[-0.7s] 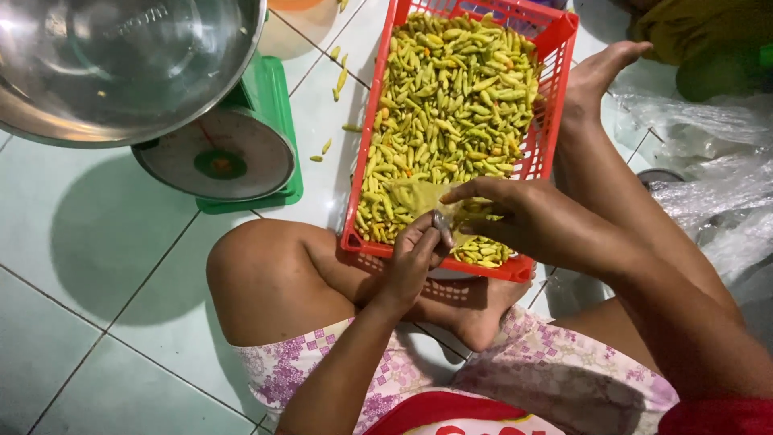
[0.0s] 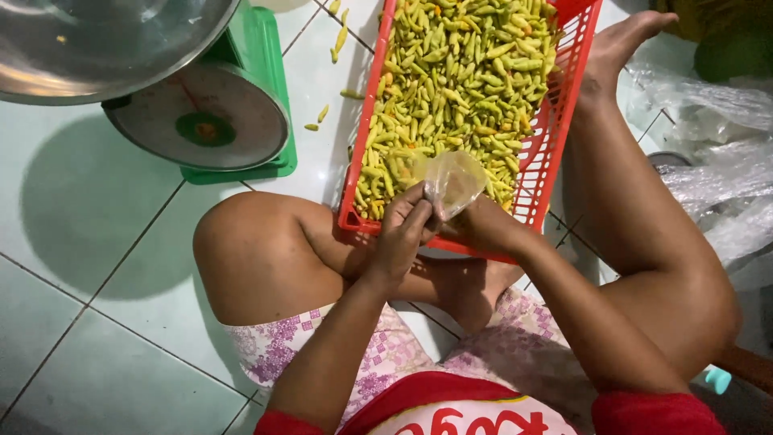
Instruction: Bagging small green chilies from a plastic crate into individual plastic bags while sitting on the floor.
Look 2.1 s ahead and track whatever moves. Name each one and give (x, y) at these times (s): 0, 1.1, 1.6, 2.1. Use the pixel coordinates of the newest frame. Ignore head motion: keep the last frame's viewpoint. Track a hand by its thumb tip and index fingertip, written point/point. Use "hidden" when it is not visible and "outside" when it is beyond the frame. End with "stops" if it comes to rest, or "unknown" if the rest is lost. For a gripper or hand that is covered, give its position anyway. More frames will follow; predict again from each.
small clear plastic bag: (451, 182) (449, 178) (466, 187) (468, 184)
handful of small green chilies: hidden (501, 179) (474, 191) hidden
left hand: (431, 202)/(439, 219) (446, 204)/(452, 214) (452, 207)/(459, 221) (450, 198)/(455, 210)
right hand: (451, 228)/(448, 204) (492, 205)/(476, 179) (496, 175)/(489, 146) (453, 228)/(474, 230)

